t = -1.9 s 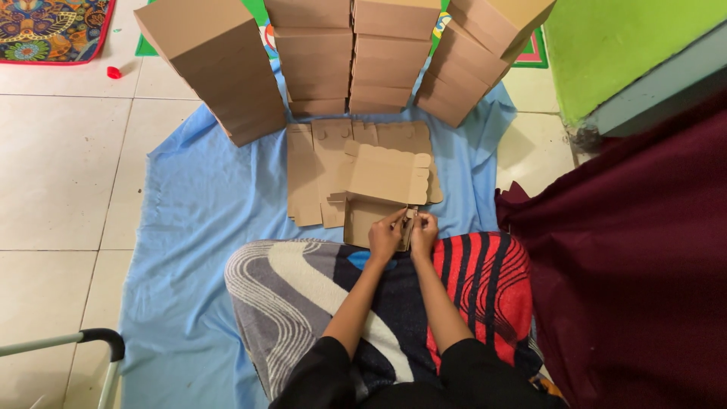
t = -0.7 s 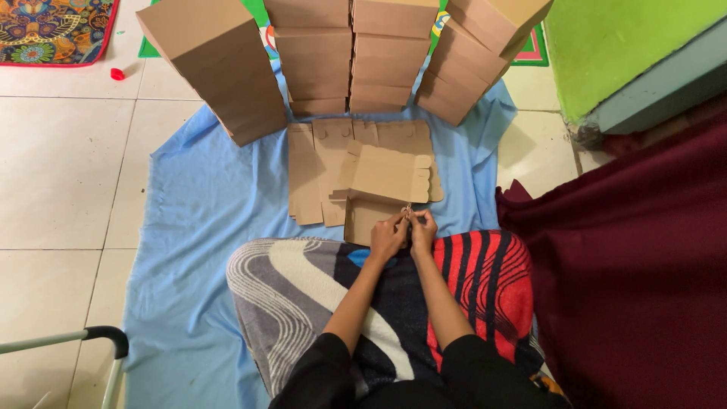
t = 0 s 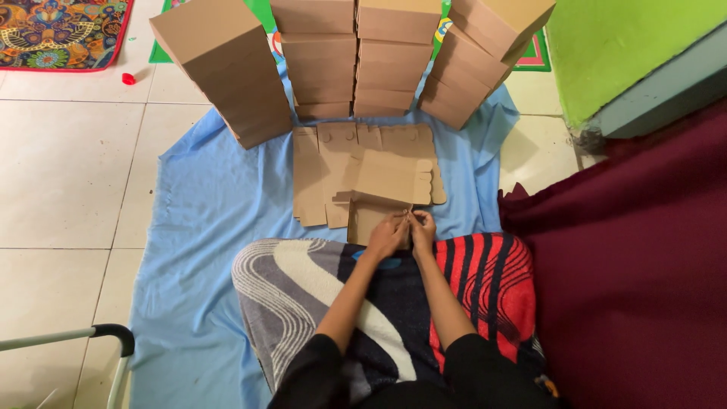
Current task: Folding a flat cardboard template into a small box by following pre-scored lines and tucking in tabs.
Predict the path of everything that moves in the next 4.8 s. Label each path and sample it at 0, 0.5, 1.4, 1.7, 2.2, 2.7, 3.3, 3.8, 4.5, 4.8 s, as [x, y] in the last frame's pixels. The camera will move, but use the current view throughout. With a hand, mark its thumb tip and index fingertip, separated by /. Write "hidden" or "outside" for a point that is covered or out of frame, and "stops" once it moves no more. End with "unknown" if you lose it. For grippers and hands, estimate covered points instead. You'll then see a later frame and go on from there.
partly folded brown cardboard box: [386, 200] [385, 196] [394, 195] [394, 195] [402, 194] [406, 197] [399, 198] stops
left hand: [406, 222]/[406, 221] [357, 212]/[346, 209] [362, 217]/[359, 212] [361, 218]/[359, 215] [365, 220]/[362, 212] [366, 213]/[364, 216] [361, 212]/[362, 214] stops
right hand: [409, 212]/[414, 211] [412, 207]/[419, 206] [357, 202]/[350, 191] [351, 203]/[359, 198] [369, 187]/[368, 180] [381, 176]/[383, 169] [375, 201]/[371, 205] [373, 205]/[370, 201] stops

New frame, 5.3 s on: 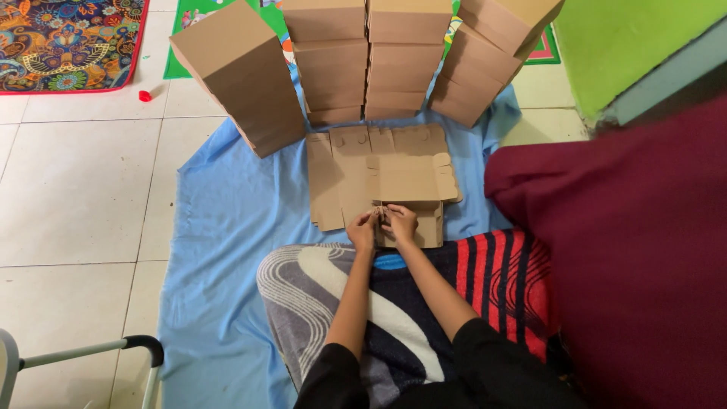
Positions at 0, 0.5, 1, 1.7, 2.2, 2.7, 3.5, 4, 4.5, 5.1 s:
partly folded brown cardboard box: [408, 202] [407, 202] [407, 201] [404, 199] [397, 194] [368, 207] [363, 207] [364, 207] [358, 212] [357, 211]
left hand: [376, 213]/[370, 212] [375, 211]/[370, 209] [374, 209]/[371, 210] [372, 210]/[375, 208] [365, 208]/[365, 200] [408, 234]/[397, 224] [389, 225]/[388, 230] [379, 223]/[383, 223] [382, 226]/[390, 225] [383, 225]/[390, 224]
right hand: [384, 210]/[389, 205] [383, 212]/[387, 206] [380, 214]/[386, 207] [431, 181]/[450, 176] [445, 172]/[444, 172] [405, 210]/[399, 206] [405, 212]/[397, 211] [400, 217]/[399, 216] stops

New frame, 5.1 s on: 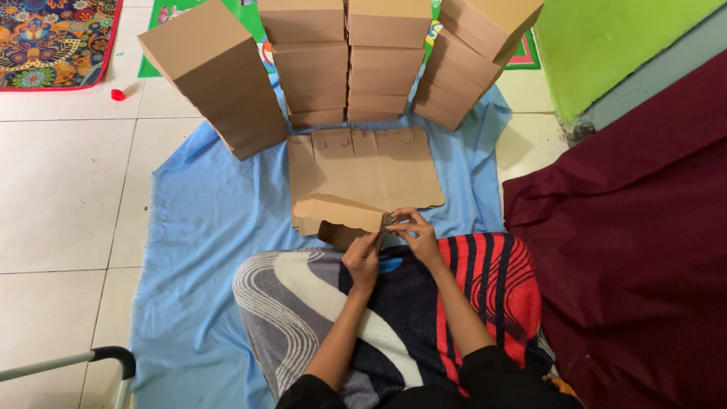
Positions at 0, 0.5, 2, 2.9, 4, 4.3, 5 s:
partly folded brown cardboard box: [346, 220] [347, 221] [383, 212] [386, 210] [389, 213] stops
left hand: [372, 235]/[379, 234] [375, 236]/[378, 232] [342, 216]/[348, 212] [346, 216]/[351, 215] [355, 220]/[357, 218] [358, 220]/[359, 219] [364, 227]/[364, 222]
right hand: [391, 230]/[387, 228] [388, 230]/[388, 228] [365, 223]/[364, 227] [374, 219]/[374, 217] [370, 224]/[365, 222] [370, 225]/[368, 222] [375, 231]/[374, 223]

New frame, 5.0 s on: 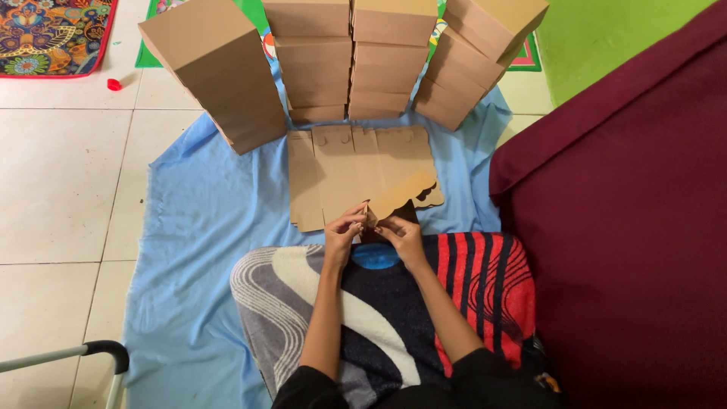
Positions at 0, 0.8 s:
left hand: [364, 225]/[365, 219] [370, 221]/[359, 198]
right hand: [375, 228]/[375, 220] [403, 229]/[397, 216]

